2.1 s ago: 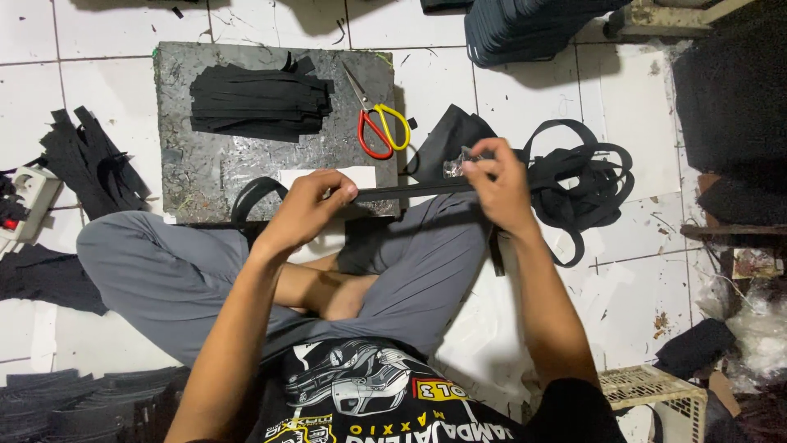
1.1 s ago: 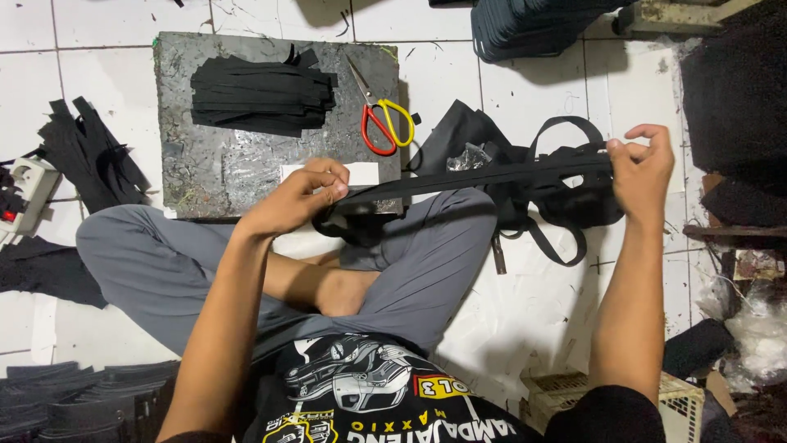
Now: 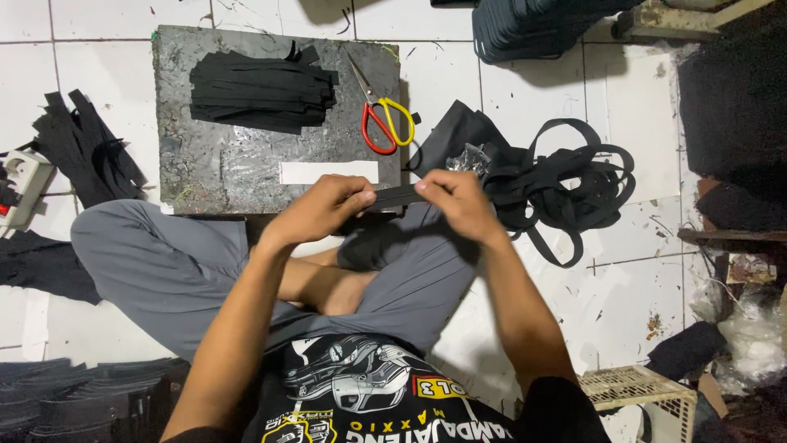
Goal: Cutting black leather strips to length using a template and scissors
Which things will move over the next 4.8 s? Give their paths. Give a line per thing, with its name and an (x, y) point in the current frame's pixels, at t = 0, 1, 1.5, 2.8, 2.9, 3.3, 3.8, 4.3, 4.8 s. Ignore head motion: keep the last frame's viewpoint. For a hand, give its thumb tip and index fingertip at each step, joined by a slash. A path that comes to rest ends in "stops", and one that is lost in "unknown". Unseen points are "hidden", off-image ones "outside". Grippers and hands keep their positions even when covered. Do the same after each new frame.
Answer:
long black leather strip: (400, 196) (470, 165) (447, 205) (460, 177) (423, 182) (476, 169) (428, 193) (457, 182) (420, 192)
left hand: (368, 197)/(360, 213) (213, 193)/(234, 187) (385, 180)/(410, 158) (386, 178)/(375, 195) (370, 177)/(359, 193) (345, 173)/(334, 191) (400, 192)/(390, 205) (358, 182)/(351, 190) (339, 188)/(333, 191)
right hand: (422, 188)/(424, 204) (736, 164)/(714, 165) (440, 195)/(441, 210) (404, 176)/(401, 197) (429, 169)/(430, 189) (609, 140)/(608, 156) (459, 167)/(454, 164) (534, 161)/(541, 176) (440, 178)/(453, 166)

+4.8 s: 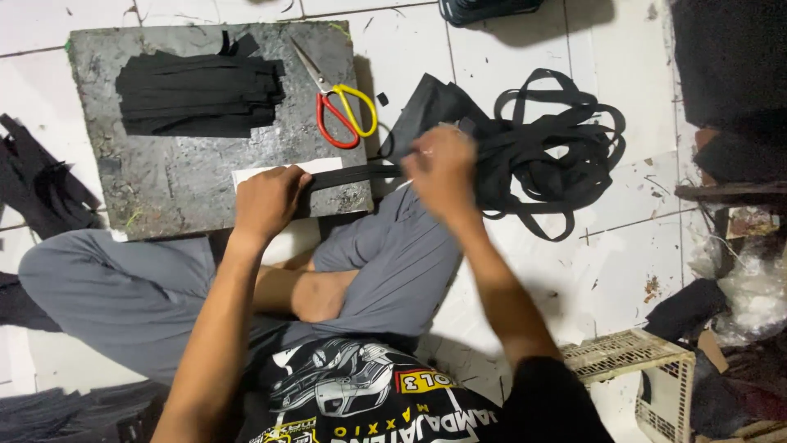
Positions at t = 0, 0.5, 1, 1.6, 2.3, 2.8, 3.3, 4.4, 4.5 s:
scissors with red and yellow handles: (334, 102) (334, 102) (334, 102) (334, 102) (334, 102) (337, 104) (363, 128) (359, 228) (357, 228)
long black leather strip: (393, 171) (400, 167) (399, 164) (401, 164) (414, 165) (414, 165) (414, 165) (414, 165) (412, 158)
left hand: (303, 178)/(299, 181) (285, 195)/(269, 169) (321, 215)/(304, 177) (315, 214)/(292, 176) (313, 211)/(292, 174) (319, 211)/(300, 174) (319, 209)/(299, 172) (311, 205)/(291, 169) (308, 201)/(284, 162)
right hand: (410, 156)/(422, 141) (331, 194)/(321, 174) (329, 193)/(326, 166) (331, 196)/(333, 166) (333, 197)/(335, 165) (354, 132)/(352, 113) (363, 157)/(364, 119) (342, 220)/(348, 232) (339, 223)/(345, 232)

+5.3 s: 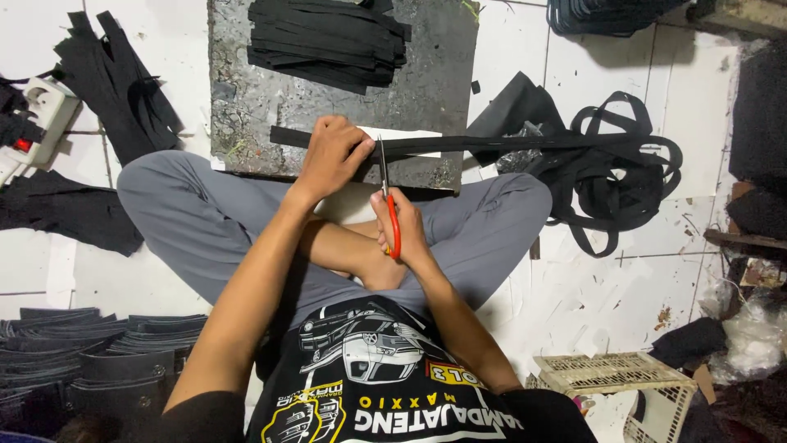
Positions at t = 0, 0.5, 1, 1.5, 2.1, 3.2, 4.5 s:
scissors with red and yellow handles: (389, 203) (390, 201) (390, 201) (388, 200) (388, 199) (441, 217) (443, 210)
long black leather strip: (480, 144) (481, 143) (480, 144) (480, 146) (480, 146) (507, 143) (483, 137)
short black leather piece: hidden hidden hidden (325, 144) (326, 144) (343, 51) hidden
left hand: (374, 142)/(366, 152) (374, 141)/(368, 153) (375, 143)/(370, 152) (376, 145)/(371, 154) (377, 145)/(372, 152) (405, 84)/(398, 50) (384, 172)/(386, 141)
right hand: (376, 200)/(374, 202) (376, 194)/(374, 199) (377, 191)/(374, 198) (378, 190)/(374, 203) (381, 187)/(376, 206) (430, 208)/(425, 219) (437, 196)/(427, 206)

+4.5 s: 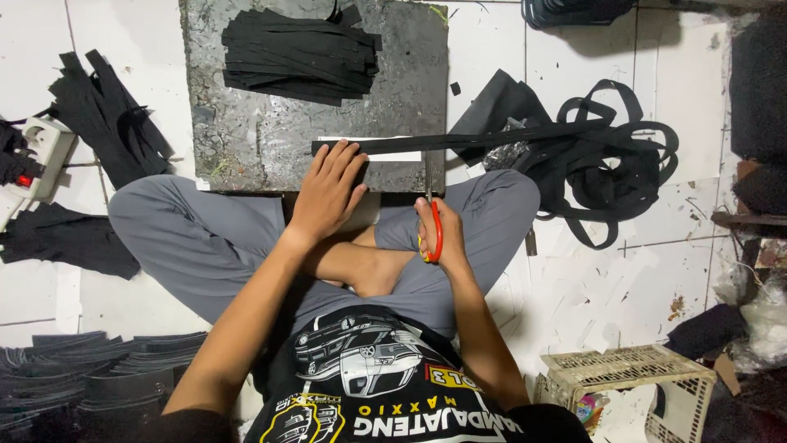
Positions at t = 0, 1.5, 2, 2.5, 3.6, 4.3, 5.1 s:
scissors with red and yellow handles: (432, 215) (430, 212) (430, 212) (426, 211) (384, 208) (384, 202) (414, 222)
long black leather strip: (461, 140) (462, 148) (460, 148) (459, 148) (445, 139) (446, 140) (481, 134)
short black leather piece: hidden hidden hidden hidden hidden (319, 156) (305, 59)
left hand: (366, 183)/(366, 153) (415, 188)/(414, 148) (415, 186)/(414, 146) (414, 187)/(414, 147) (364, 150)/(360, 159) (363, 153)/(363, 157) (350, 69)/(338, 70)
right hand: (422, 201)/(415, 212) (420, 203)/(416, 220) (420, 203)/(417, 220) (414, 204)/(412, 216) (372, 203)/(369, 210) (373, 192)/(370, 209) (400, 217)/(400, 227)

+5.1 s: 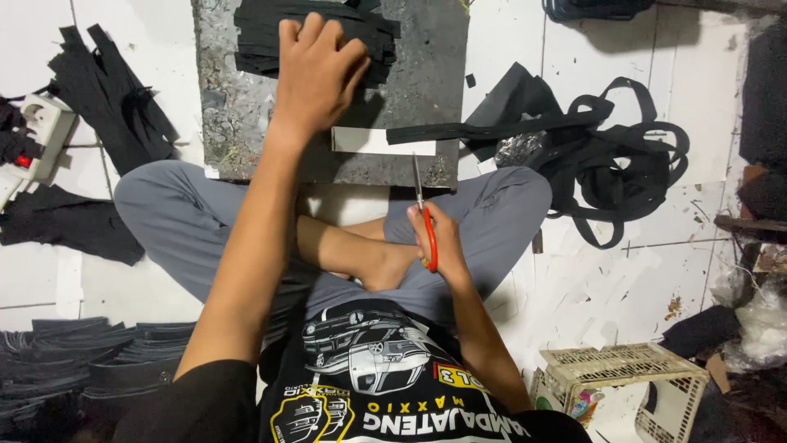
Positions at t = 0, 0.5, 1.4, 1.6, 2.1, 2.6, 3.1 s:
scissors with red and yellow handles: (424, 217) (446, 212) (438, 207) (434, 206) (443, 205) stops
long black leather strip: (498, 129) (502, 131) (469, 143) stops
left hand: (368, 56)/(356, 56) (425, 160)/(431, 126) (405, 178)/(400, 141) (427, 184)/(428, 143) (417, 187)/(422, 145) stops
right hand: (411, 211)/(410, 221) (438, 197)/(430, 207) (428, 197)/(424, 213) (424, 197)/(421, 215) (431, 196)/(429, 209) stops

